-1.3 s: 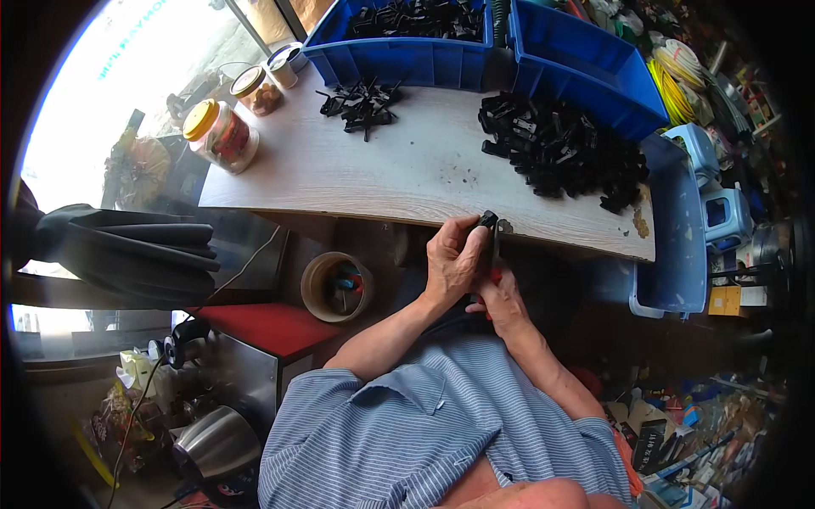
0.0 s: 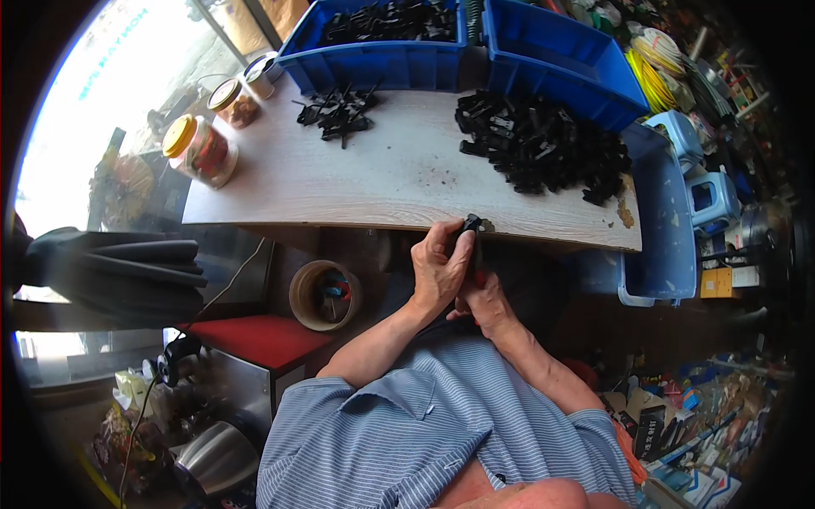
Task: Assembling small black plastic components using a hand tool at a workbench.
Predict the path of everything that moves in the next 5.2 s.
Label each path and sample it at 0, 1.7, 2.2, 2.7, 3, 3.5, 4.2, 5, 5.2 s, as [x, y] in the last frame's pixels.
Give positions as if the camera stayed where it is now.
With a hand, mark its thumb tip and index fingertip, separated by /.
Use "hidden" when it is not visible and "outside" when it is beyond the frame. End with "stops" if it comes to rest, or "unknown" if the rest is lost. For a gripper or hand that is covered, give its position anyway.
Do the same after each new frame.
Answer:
red-handled pliers: [480, 267] [523, 279] [521, 280] [514, 264] [518, 260] [518, 257] [507, 264] [517, 257] [514, 257]
small black plastic clip: hidden [340, 136] [357, 151] [458, 214] [494, 238] [490, 252] [484, 269] stops
left hand: [469, 236]/[463, 225] [344, 151]/[341, 130] [355, 161]/[353, 139] [450, 208]/[452, 199] [484, 240]/[485, 220] [485, 248]/[487, 239] [484, 255]/[489, 267] [477, 278]/[488, 251] [478, 292]/[486, 256]
right hand: [459, 278]/[454, 270] [510, 281]/[506, 279] [507, 283]/[504, 280] [498, 263]/[493, 267] [500, 254]/[494, 248] [502, 260]/[503, 248] [486, 266]/[492, 267] [500, 252]/[498, 252] [498, 253]/[497, 254]

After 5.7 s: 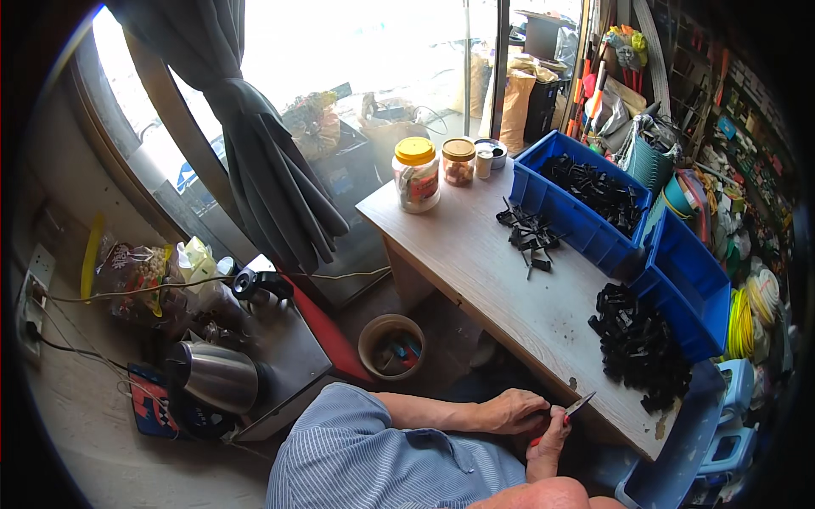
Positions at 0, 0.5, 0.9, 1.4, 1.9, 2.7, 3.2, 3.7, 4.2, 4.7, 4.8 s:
red-handled pliers: [564, 417] [558, 411] [549, 410] [548, 407] [546, 409] [564, 415] [550, 438] [550, 424] [550, 426] [548, 423] [553, 420]
small black plastic clip: [544, 414] [557, 365] [568, 369] [568, 373] [567, 375] [605, 364] hidden hidden hidden hidden hidden
small black plastic clip: hidden hidden [544, 266] [544, 266] [544, 266] [544, 266] [544, 266] [544, 266] [544, 272] [553, 299] [560, 327]
left hand: [539, 422]/[547, 407] [549, 373]/[554, 365] [563, 374]/[565, 366] [562, 378]/[562, 369] [562, 378]/[561, 370] [605, 371]/[606, 359] [608, 410]/[614, 384] [567, 362]/[569, 349] [538, 282]/[540, 271] [543, 302]/[552, 295] [547, 329]/[558, 322]
right hand: [558, 408]/[556, 410] [551, 404]/[544, 407] [538, 405]/[538, 398] [535, 401]/[537, 393] [532, 404]/[537, 391] [550, 411]/[550, 405] [556, 422]/[553, 418] [539, 419]/[534, 421] [542, 421]/[538, 424] [539, 416]/[534, 421] [544, 414]/[538, 418]

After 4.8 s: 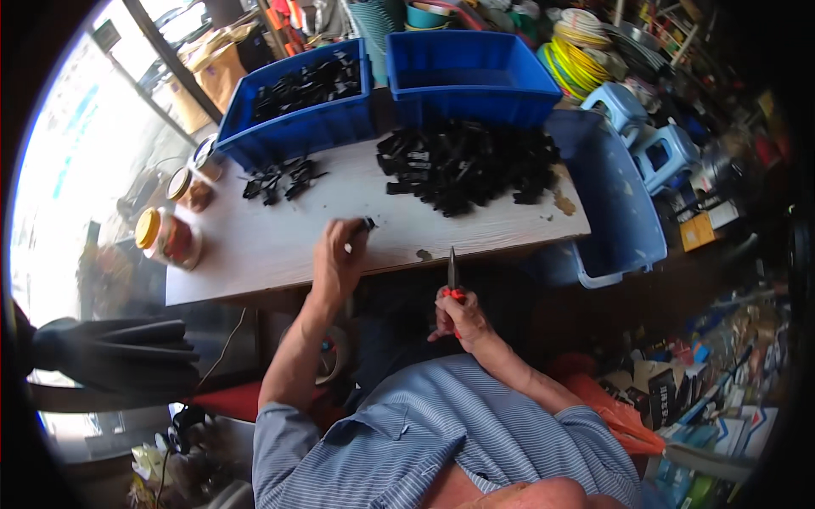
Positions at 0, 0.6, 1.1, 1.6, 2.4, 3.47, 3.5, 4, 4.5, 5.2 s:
red-handled pliers: [453, 293] [458, 287] [452, 290] [452, 289] [455, 293] [463, 283] [463, 284] [446, 286] [434, 292] [435, 294]
small black plastic clip: [364, 225] [432, 298] [431, 296] [431, 297] [435, 308] [439, 304] [439, 305] [402, 258] [412, 254] [414, 256]
left hand: [360, 236]/[362, 222] [428, 297]/[415, 273] [417, 291]/[432, 289] [428, 290]/[428, 298] [434, 292]/[437, 299] [442, 316]/[434, 297] [442, 315]/[434, 298] [401, 268]/[398, 260] [410, 264]/[407, 257] [413, 265]/[409, 259]
right hand: [439, 297]/[439, 303] [441, 294]/[444, 293] [435, 300]/[443, 300] [435, 299]/[441, 300] [437, 300]/[445, 303] [447, 283]/[447, 286] [448, 284]/[448, 287] [433, 293]/[431, 296] [418, 303]/[415, 297] [418, 305]/[417, 298]

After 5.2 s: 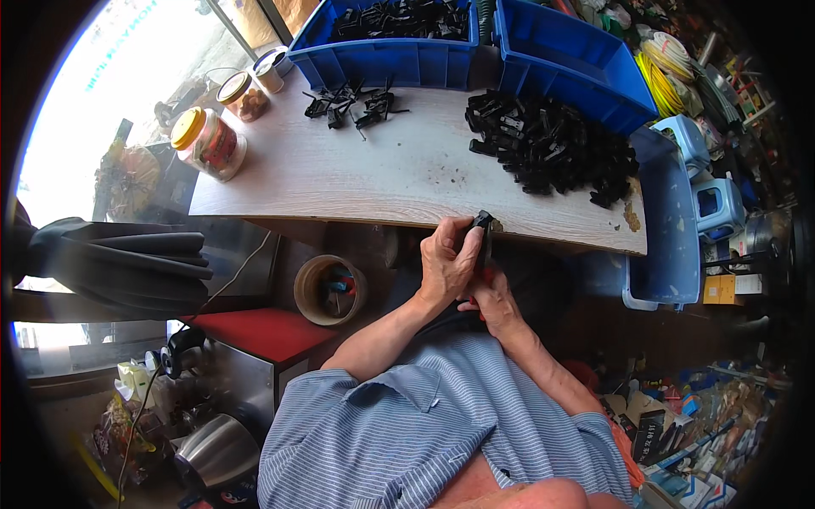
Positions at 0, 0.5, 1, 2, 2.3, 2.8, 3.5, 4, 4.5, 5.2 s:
red-handled pliers: [486, 266] [486, 266] [484, 266] [515, 269] [516, 270] [522, 264] [513, 262] [511, 263] [507, 269] [515, 258]
small black plastic clip: hidden hidden hidden [353, 110] [400, 156] [494, 266] [493, 261] [490, 270] stops
left hand: [476, 230]/[471, 223] [476, 229]/[470, 225] [477, 229]/[469, 224] [366, 129]/[360, 113] [398, 150]/[397, 135] [493, 261]/[487, 257] [481, 249]/[491, 244] [486, 258]/[495, 265] [485, 261]/[487, 267] [477, 282]/[488, 258]
right hand: [469, 272]/[465, 265] [468, 275]/[462, 266] [467, 274]/[460, 279] [505, 270]/[497, 270] [503, 271]/[497, 270] [503, 263]/[497, 259] [498, 266]/[499, 257] [493, 267]/[494, 264] [487, 271]/[492, 271] [498, 255]/[497, 255]

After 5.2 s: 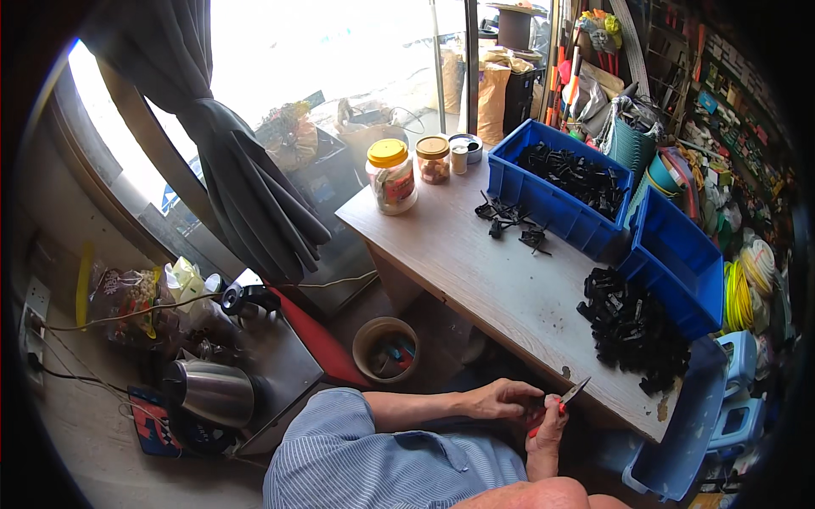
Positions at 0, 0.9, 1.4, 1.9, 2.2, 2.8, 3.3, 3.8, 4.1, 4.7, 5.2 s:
red-handled pliers: [560, 406] [545, 400] [541, 399] [538, 400] [537, 402] [536, 400] [535, 400] [559, 413] stops
small black plastic clip: [537, 405] [548, 359] [555, 362] [555, 364] [555, 365] [557, 364] [556, 366] hidden hidden hidden hidden
small black plastic clip: hidden hidden hidden hidden hidden hidden hidden hidden hidden [527, 254] [526, 274]
black plastic clips with metal pins: [534, 238] [534, 238] [534, 238] [534, 238] [534, 238] [534, 238] [534, 238] [534, 238] [534, 238] [537, 255] [536, 258]
left hand: [527, 408]/[544, 395] [543, 366]/[544, 356] [550, 367]/[549, 357] [551, 369]/[551, 360] [551, 370]/[550, 362] [553, 369]/[551, 361] [552, 373]/[549, 365] [648, 321]/[649, 300] [559, 251]/[571, 233] [532, 262]/[538, 249] [525, 268]/[526, 262]
right hand: [550, 397]/[549, 397] [531, 397]/[530, 396] [524, 399]/[526, 392] [522, 402]/[522, 393] [518, 405]/[518, 396] [523, 398]/[523, 390] [518, 398]/[513, 396] [549, 408]/[547, 406] stops

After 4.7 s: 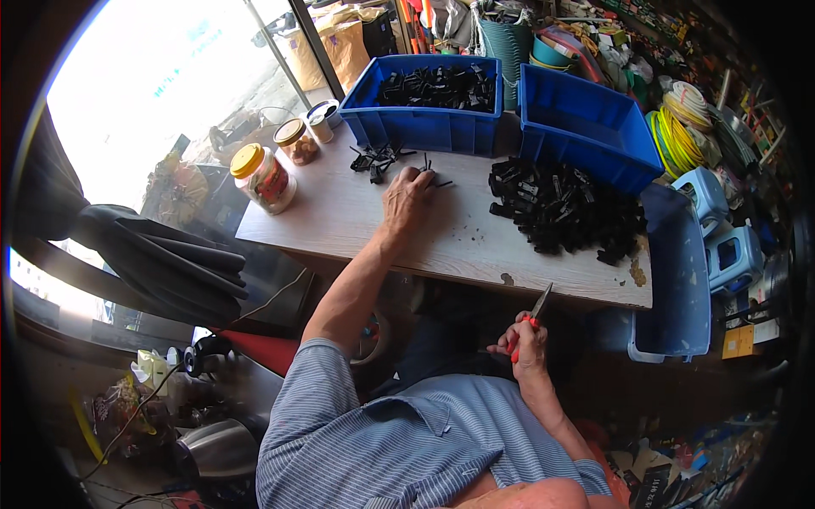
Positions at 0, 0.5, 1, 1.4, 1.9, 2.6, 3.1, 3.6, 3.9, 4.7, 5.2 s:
red-handled pliers: [531, 321] [529, 320] [535, 312] [527, 318] [527, 320] [533, 309] [529, 312] [515, 309] [504, 319] [499, 318] [510, 315]
small black plastic clip: [422, 182] [426, 201] [502, 311] hidden hidden [505, 315] [504, 322] [484, 282] [491, 277] [497, 277] [511, 272]
left hand: [430, 188]/[430, 172] [422, 197]/[420, 190] [496, 298]/[498, 283] [503, 302]/[508, 307] [506, 304]/[506, 314] [494, 316]/[506, 301] [500, 334]/[501, 316] [481, 290]/[480, 284] [488, 284]/[487, 277] [494, 285]/[491, 279] [512, 280]/[504, 271]
right hand: [520, 320]/[516, 319] [516, 319]/[514, 319] [516, 309]/[517, 303] [515, 311]/[519, 307] [509, 312]/[514, 313] [514, 306]/[518, 307] [514, 309]/[514, 310] [499, 312]/[497, 314] [485, 326]/[484, 315] [481, 323]/[482, 313] [493, 318]/[490, 320]

